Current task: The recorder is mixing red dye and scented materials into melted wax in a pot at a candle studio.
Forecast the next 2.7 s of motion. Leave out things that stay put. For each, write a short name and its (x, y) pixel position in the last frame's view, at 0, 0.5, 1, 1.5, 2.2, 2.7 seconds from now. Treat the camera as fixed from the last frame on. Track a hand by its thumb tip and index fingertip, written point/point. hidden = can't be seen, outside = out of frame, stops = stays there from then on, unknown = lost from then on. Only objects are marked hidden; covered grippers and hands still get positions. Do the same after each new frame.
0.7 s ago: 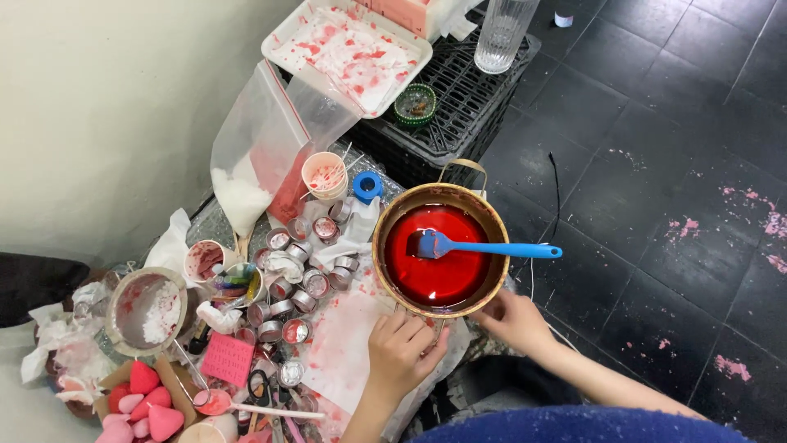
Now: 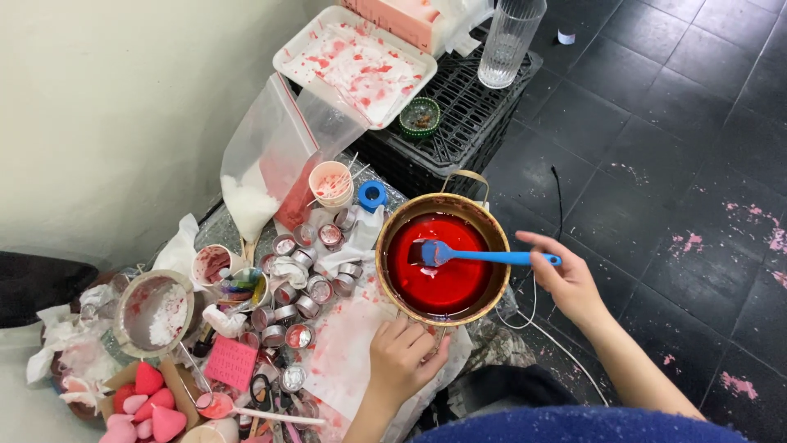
blue silicone spatula: (489, 257) (500, 253) (519, 265) (513, 265) (514, 250) (521, 254)
right hand: (537, 257)/(524, 239) (527, 247)/(531, 240) (525, 283)/(543, 273) (519, 279)/(543, 274) (523, 265)/(540, 260) (528, 263)/(544, 259)

